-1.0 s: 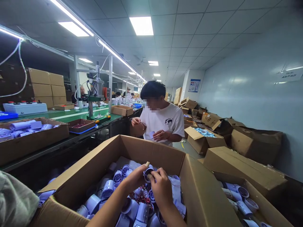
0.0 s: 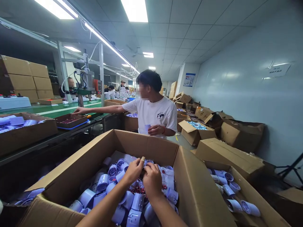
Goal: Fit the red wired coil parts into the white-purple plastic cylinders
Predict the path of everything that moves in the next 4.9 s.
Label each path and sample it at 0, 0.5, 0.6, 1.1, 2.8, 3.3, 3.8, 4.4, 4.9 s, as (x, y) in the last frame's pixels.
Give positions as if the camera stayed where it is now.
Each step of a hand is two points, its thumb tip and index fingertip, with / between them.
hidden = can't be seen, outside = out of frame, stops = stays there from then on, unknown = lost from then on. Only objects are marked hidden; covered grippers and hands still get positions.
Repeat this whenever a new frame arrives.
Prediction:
white-purple plastic cylinder: (147, 166) (144, 170) (144, 170) (145, 173) hidden hidden hidden hidden hidden
white-purple plastic cylinder: hidden hidden hidden hidden hidden hidden (124, 159) (140, 175) (140, 175)
left hand: (145, 158)/(142, 167) (145, 161)/(144, 166) (145, 162)/(145, 167) (144, 166)/(143, 172) unknown
right hand: (149, 171)/(141, 172) (147, 171)/(143, 160) (147, 171)/(142, 161) (147, 174)/(141, 171) unknown

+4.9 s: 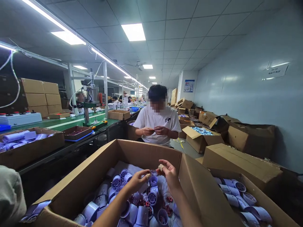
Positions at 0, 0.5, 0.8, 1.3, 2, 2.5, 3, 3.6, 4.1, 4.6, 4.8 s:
white-purple plastic cylinder: (143, 185) (144, 183) (145, 188) (143, 187) (140, 168) (142, 170) (143, 170) (145, 169) (145, 167) (147, 170) (147, 170)
red wired coil part: (158, 170) (150, 168) (148, 170) (152, 166) (154, 167) (148, 175) (148, 175) (152, 171) hidden hidden hidden
left hand: (152, 174)/(152, 177) (144, 165)/(151, 167) (146, 169)/(154, 172) (145, 166)/(152, 179) (143, 175)/(141, 160) (145, 174)/(145, 164) (146, 176)/(146, 165) (147, 175)/(144, 165) (142, 164)/(142, 158) (143, 161)/(147, 158) (143, 162)/(149, 163)
right hand: (159, 164)/(158, 162) (153, 168)/(153, 166) (148, 175)/(148, 169) (149, 172)/(150, 171) (157, 169)/(155, 165) (151, 172)/(149, 172) (150, 173)/(149, 171) (150, 174)/(150, 170) (149, 171)/(148, 167) (148, 172)/(147, 170) (148, 172)/(146, 171)

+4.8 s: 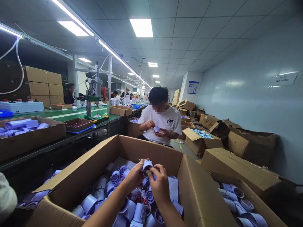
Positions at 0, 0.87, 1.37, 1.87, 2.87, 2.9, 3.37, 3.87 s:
left hand: (144, 159)/(150, 161) (148, 163)/(151, 166) (151, 164)/(150, 168) (150, 165)/(147, 169) unknown
right hand: (149, 170)/(147, 169) (151, 173)/(150, 169) (151, 174)/(150, 170) (148, 174)/(148, 164) (148, 175)/(144, 163) (147, 175)/(143, 163) (148, 173)/(143, 163) (152, 164)/(150, 158)

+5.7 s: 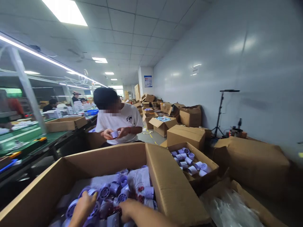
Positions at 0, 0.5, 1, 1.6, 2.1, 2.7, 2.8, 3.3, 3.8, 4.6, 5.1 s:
white-purple plastic cylinder: hidden (101, 189) (108, 196) (106, 197) (106, 196) (104, 186) (104, 183) (104, 181) (108, 182) (108, 181) (111, 182)
red wired coil part: hidden hidden (120, 178) (121, 178) (121, 173) (120, 167) (119, 169) (113, 184) (109, 188) hidden hidden
left hand: (99, 193)/(95, 194) (105, 181)/(103, 183) (117, 184)/(118, 180) (116, 182)/(118, 189) (111, 181)/(115, 186) (110, 181)/(107, 176) (112, 185)/(105, 173) (107, 186)/(107, 173) (111, 189)/(108, 175) (108, 188)/(110, 173) (111, 185)/(110, 177)
right hand: (113, 214)/(121, 211) (123, 202)/(121, 201) (117, 174)/(118, 175) (119, 181)/(122, 177) (123, 171)/(123, 168) (124, 168)/(124, 164) (122, 169)/(122, 167) (113, 182)/(113, 182) (108, 189)/(110, 188) (108, 187)/(110, 180) (109, 184)/(108, 183)

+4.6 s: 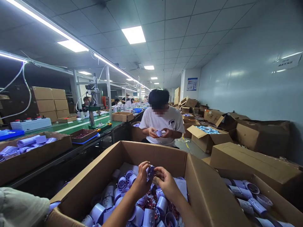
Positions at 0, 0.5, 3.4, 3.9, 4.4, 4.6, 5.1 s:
red wired coil part: hidden hidden hidden (152, 183) (155, 180) (155, 176) (154, 175)

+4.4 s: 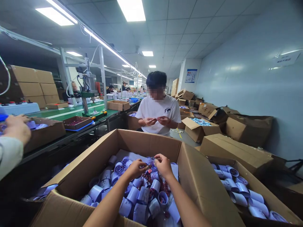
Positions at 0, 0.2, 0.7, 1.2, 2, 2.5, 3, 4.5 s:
white-purple plastic cylinder: hidden hidden hidden hidden hidden (138, 172) (142, 175) (139, 155)
red wired coil part: (150, 166) (150, 162) (149, 161) (149, 161) (152, 166) (148, 159) stops
left hand: (149, 166)/(148, 170) (147, 161)/(147, 166) (149, 160)/(149, 163) (148, 160)/(148, 162) (150, 172)/(151, 173) (149, 162)/(150, 168) (147, 160)/(150, 168) (145, 158)/(139, 151)
right hand: (154, 159)/(153, 159) (158, 158)/(156, 157) (151, 161)/(150, 159) (150, 162)/(150, 158) (152, 155)/(153, 153) (149, 167)/(144, 162) (148, 164)/(144, 165) (150, 162)/(149, 161)

